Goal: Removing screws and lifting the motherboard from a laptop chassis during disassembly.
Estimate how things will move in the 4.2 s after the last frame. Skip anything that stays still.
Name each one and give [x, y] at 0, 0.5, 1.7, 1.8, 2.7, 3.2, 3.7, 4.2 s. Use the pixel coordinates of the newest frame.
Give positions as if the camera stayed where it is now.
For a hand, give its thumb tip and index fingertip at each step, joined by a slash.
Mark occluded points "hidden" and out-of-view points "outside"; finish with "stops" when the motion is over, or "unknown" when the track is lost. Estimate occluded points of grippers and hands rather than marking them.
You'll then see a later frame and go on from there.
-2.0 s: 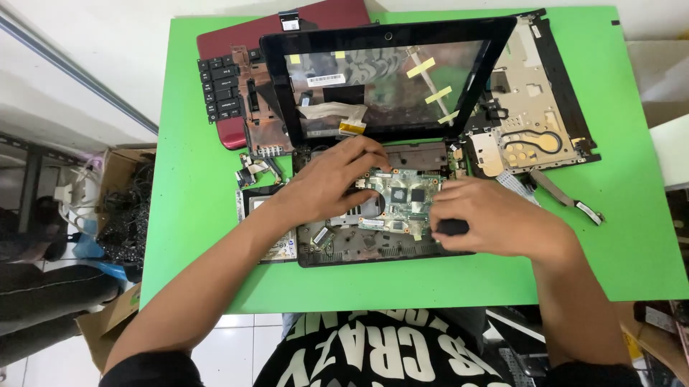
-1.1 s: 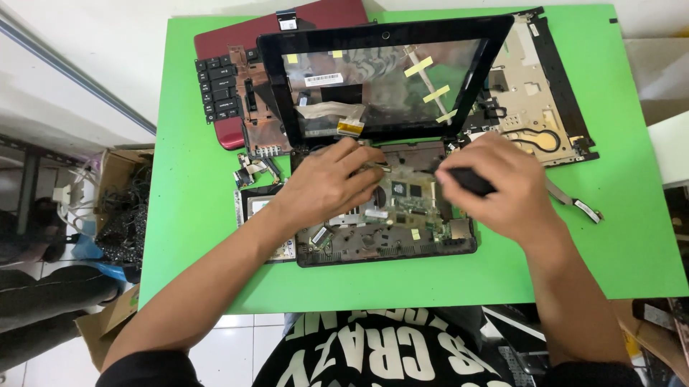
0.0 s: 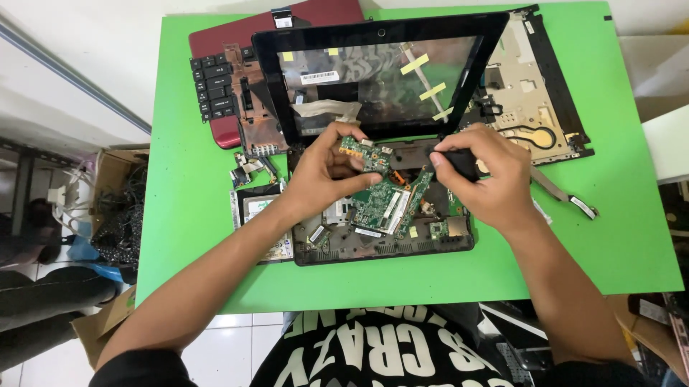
black-handled hand tool: [461, 163] [446, 171] [430, 197] [437, 180] [408, 237] [437, 172] [441, 177] [443, 171]
left hand: [375, 181]/[362, 142] [368, 166]/[362, 136] [387, 192]/[380, 173] [386, 191]/[380, 174] [388, 190]/[378, 172] [387, 188]/[380, 169] [385, 185]/[383, 163] [387, 182]/[387, 160]
right hand: [435, 150]/[439, 149] [424, 165]/[424, 162] [408, 203]/[411, 197] [415, 184]/[422, 177] [395, 241]/[392, 230] [416, 169]/[424, 161] [423, 173]/[430, 168] [426, 166]/[430, 163]

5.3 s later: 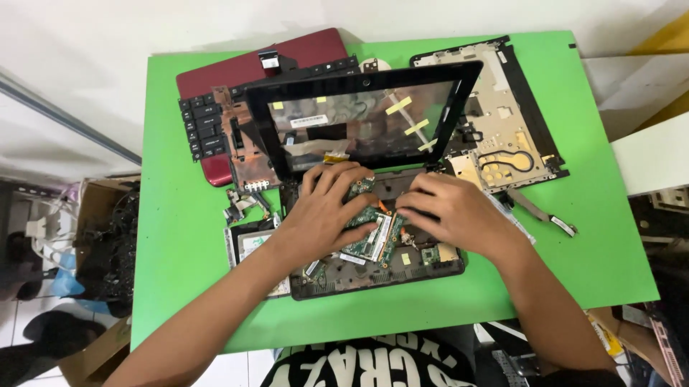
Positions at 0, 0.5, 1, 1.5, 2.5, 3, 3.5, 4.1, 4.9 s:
green laptop motherboard: [364, 224] [368, 225] [366, 229] [362, 229] [368, 218] [369, 217] [369, 216] [364, 213] [357, 209]
black-handled hand tool: [423, 214] [423, 212] [421, 213] [421, 213] [405, 223] [419, 223] [417, 237] [384, 247] [384, 235]
left hand: [377, 224]/[372, 203] [362, 218]/[375, 195] [362, 213]/[379, 193] [363, 214]/[375, 189] [358, 205]/[357, 178] [359, 207]/[358, 177] [360, 205]/[360, 176] [358, 209]/[358, 177] [348, 199]/[358, 175]
right hand: [402, 211]/[401, 209] [403, 211]/[401, 208] [401, 210]/[402, 207] [400, 211]/[402, 207] [386, 219]/[390, 215] [399, 225]/[400, 221] [400, 241]/[402, 237] [368, 249]/[369, 245] [369, 236]/[370, 227]

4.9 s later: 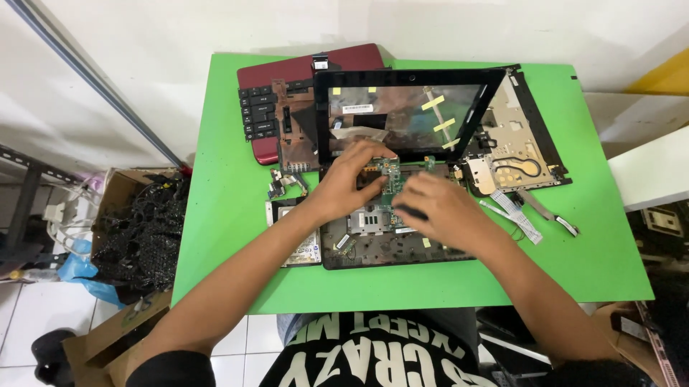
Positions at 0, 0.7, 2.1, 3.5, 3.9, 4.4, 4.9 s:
black-handled hand tool: [412, 213] [411, 206] [415, 224] [418, 230] [428, 192] [408, 168] [413, 169]
left hand: [385, 177]/[397, 154] [377, 170]/[394, 153] [379, 169]/[391, 154] [381, 170]/[393, 161] [382, 173]/[383, 147] [372, 173]/[383, 149] [378, 172]/[381, 142]
right hand: [399, 212]/[399, 206] [398, 201]/[397, 198] [402, 224]/[398, 218] [408, 233]/[399, 225] [410, 191]/[411, 185] [397, 164]/[399, 159] [398, 164]/[405, 163]

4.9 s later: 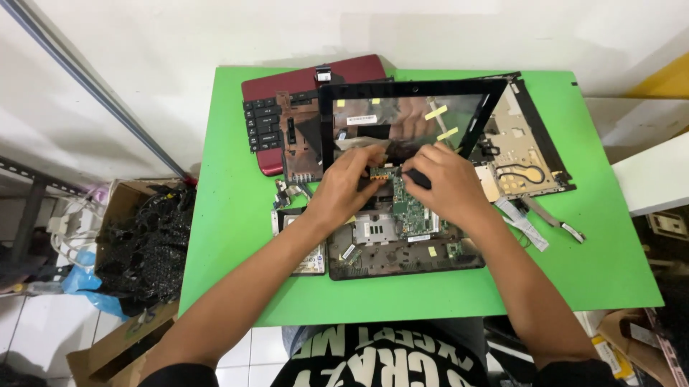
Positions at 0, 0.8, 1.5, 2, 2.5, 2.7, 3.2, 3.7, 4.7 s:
green laptop motherboard: [407, 204] [408, 205] [411, 200] [408, 195] [404, 187] [403, 188] [403, 198] stops
black-handled hand tool: [418, 178] [414, 186] [440, 176] [447, 184] [442, 193] [440, 194] [430, 192] [426, 189] [420, 192]
left hand: [384, 182]/[386, 153] [384, 181]/[388, 156] [393, 179]/[397, 182] [387, 178]/[398, 175] [396, 185]/[388, 186] [395, 186]/[391, 181] [390, 178]/[393, 177] [392, 172]/[395, 174] [394, 172]/[389, 169]
right hand: [403, 174]/[409, 173] [400, 182]/[401, 179] [416, 178]/[413, 156] [416, 183]/[415, 157] [418, 181]/[419, 158] [418, 179]/[418, 156] [413, 183]/[409, 160] [406, 182]/[410, 169] [402, 181]/[401, 173]

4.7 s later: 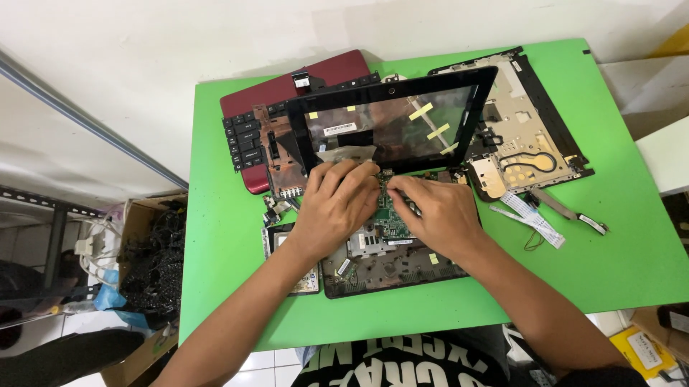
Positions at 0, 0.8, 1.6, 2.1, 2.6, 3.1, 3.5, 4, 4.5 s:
green laptop motherboard: [389, 215] [413, 211] [411, 212] [410, 226] [410, 231] [414, 238] [417, 238] [415, 234] [415, 229]
black-handled hand tool: [410, 203] [429, 189] [425, 172] [400, 185] [394, 188] [389, 197] [389, 195] [398, 194] [404, 187]
left hand: [378, 186]/[372, 183] [374, 193]/[378, 166] [373, 196]/[370, 164] [373, 195]/[368, 160] [372, 195]/[361, 156] [370, 194]/[360, 156] [371, 195]/[358, 157] stops
right hand: [389, 193]/[388, 185] [416, 185]/[415, 171] [415, 165]/[402, 162] [388, 183]/[383, 170] [385, 187]/[382, 174] [379, 195]/[375, 184] [380, 190]/[374, 180] [388, 192]/[387, 182] [394, 188]/[394, 175]

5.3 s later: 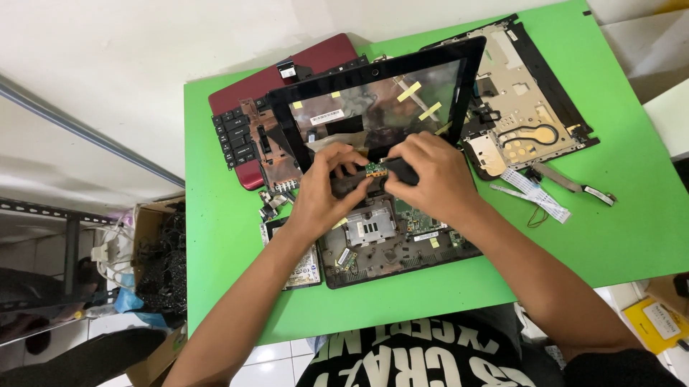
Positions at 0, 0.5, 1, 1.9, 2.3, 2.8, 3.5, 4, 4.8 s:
green laptop motherboard: [407, 211] [408, 201] [411, 202] [417, 202] [418, 200] [416, 208] [413, 209] [414, 215] [414, 215]
black-handled hand tool: [402, 171] [413, 159] [410, 164] [420, 164] [415, 168] [409, 170] [408, 169] [400, 178] [402, 171]
left hand: [368, 179]/[350, 149] [368, 178]/[351, 148] [369, 178]/[349, 147] [369, 178]/[364, 160] [371, 182]/[362, 155] [371, 178]/[362, 153] [369, 179]/[357, 151] stops
right hand: [390, 169]/[391, 159] [401, 155]/[402, 146] [398, 161]/[398, 154] [408, 159]/[410, 150] [404, 166]/[402, 151] [397, 165]/[398, 158] [393, 163]/[393, 154] [385, 174]/[383, 165] [386, 169]/[388, 157]

